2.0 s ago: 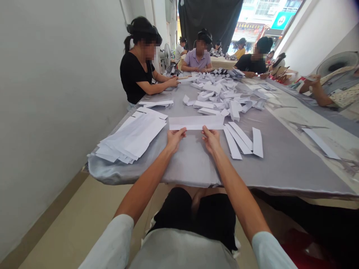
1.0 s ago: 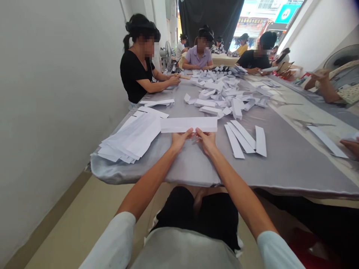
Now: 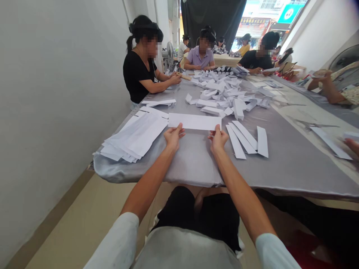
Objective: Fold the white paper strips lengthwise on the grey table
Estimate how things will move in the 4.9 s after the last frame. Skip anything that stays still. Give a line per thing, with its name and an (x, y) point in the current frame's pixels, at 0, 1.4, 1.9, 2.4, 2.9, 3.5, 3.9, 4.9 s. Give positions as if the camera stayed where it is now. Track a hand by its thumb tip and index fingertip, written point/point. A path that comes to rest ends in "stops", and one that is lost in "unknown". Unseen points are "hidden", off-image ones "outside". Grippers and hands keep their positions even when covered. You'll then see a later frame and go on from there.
white paper strip: (195, 122) (195, 121) (196, 147) (201, 150) (202, 152) (197, 148) (197, 150) (197, 151)
left hand: (182, 122)/(179, 129) (177, 123)/(172, 123) (189, 130)/(185, 124) (196, 133)/(191, 129) (198, 134)/(195, 131) (196, 124)/(193, 120) (195, 126)/(193, 123) (194, 125)/(194, 125)
right hand: (219, 122)/(215, 131) (227, 121)/(219, 128) (205, 126)/(202, 128) (200, 127)/(196, 129) (200, 126)/(195, 132) (194, 124)/(195, 118) (196, 123)/(194, 121) (193, 125)/(192, 124)

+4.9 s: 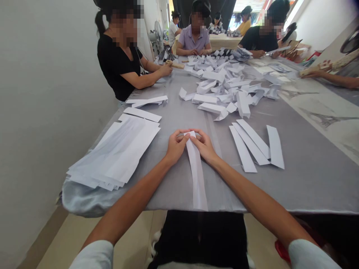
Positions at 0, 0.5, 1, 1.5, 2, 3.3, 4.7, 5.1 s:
white paper strip: (196, 169) (197, 171) (193, 174) (192, 174) (194, 172) (193, 163) stops
right hand: (190, 136)/(188, 131) (192, 133)/(190, 137) (195, 134)/(197, 144) (193, 135)/(196, 142) (192, 138)/(196, 146) (191, 137)/(195, 148) (191, 140)/(192, 146) (192, 139)/(195, 146)

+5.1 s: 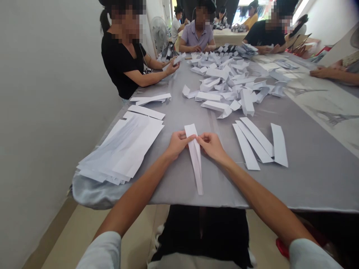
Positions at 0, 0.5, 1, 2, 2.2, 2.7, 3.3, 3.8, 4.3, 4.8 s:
white paper strip: (195, 157) (197, 156) (197, 154) (194, 148) (192, 147) (193, 148) (192, 148) (190, 148) (192, 146) (191, 143)
right hand: (195, 136)/(198, 143) (195, 135)/(198, 143) (196, 136)/(203, 145) (196, 134)/(202, 145) (194, 135)/(201, 146) (195, 139)/(202, 146) (193, 137)/(200, 146) (189, 142)/(198, 148) (190, 142)/(200, 149) (192, 142)/(203, 149)

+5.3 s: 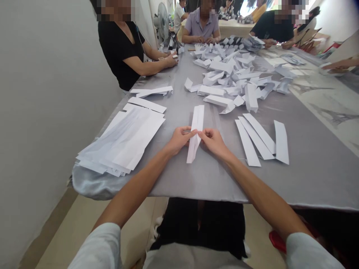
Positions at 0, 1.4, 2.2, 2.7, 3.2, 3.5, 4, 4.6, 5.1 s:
white paper strip: (196, 134) (199, 129) (195, 126) (195, 123) (195, 122) (194, 122) (190, 118) (183, 115) (192, 109)
left hand: (199, 130)/(197, 130) (202, 133)/(202, 135) (200, 132)/(200, 134) (198, 129)/(198, 133) (199, 129)/(197, 132) (198, 128)/(196, 132) (194, 124)/(192, 130) (188, 120)/(187, 124) (195, 127)/(193, 128)
right hand: (196, 132)/(203, 141) (201, 129)/(206, 137) (199, 130)/(204, 138) (197, 132)/(202, 139) (195, 132)/(202, 142) (195, 132)/(202, 143) (192, 135)/(201, 148) (188, 147)/(191, 152) (188, 140)/(191, 144)

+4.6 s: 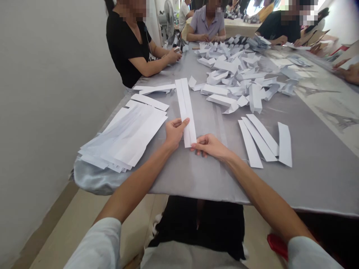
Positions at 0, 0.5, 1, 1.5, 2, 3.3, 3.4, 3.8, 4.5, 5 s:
white paper strip: (186, 113) (195, 107) (209, 126) (210, 134) (206, 132) (203, 143) (206, 145) (206, 148) (205, 148) (208, 158)
left hand: (191, 118)/(189, 122) (198, 126)/(196, 126) (205, 145)/(206, 142) (204, 151)/(204, 150) (205, 148)/(204, 146) (184, 128)/(188, 121) (184, 128)/(189, 123) (192, 133)/(195, 130) (197, 139)/(195, 127) (195, 131)/(192, 121)
right hand: (190, 146)/(192, 151) (191, 138)/(193, 142) (202, 127)/(202, 134) (225, 113)/(224, 123) (214, 120)/(216, 129) (202, 133)/(201, 133) (199, 138)/(196, 135) (195, 143)/(191, 141) (207, 169)/(200, 167) (211, 191)/(202, 178)

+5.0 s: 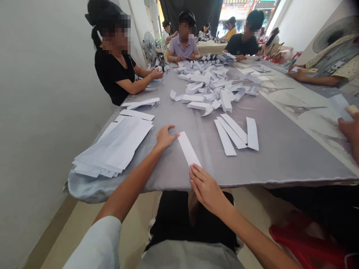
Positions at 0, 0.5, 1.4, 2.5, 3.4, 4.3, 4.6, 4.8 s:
white paper strip: (190, 155) (192, 158) (192, 158) (192, 163) (181, 128) (179, 127) stops
left hand: (179, 134)/(175, 127) (178, 133)/(175, 129) (193, 148)/(189, 143) (178, 131)/(178, 127) (179, 142)/(177, 137) stops
right hand: (192, 181)/(184, 170) (195, 200)/(190, 184) (191, 171)/(196, 159) (206, 191)/(203, 186) (179, 145)/(177, 136) (181, 139)/(179, 136) stops

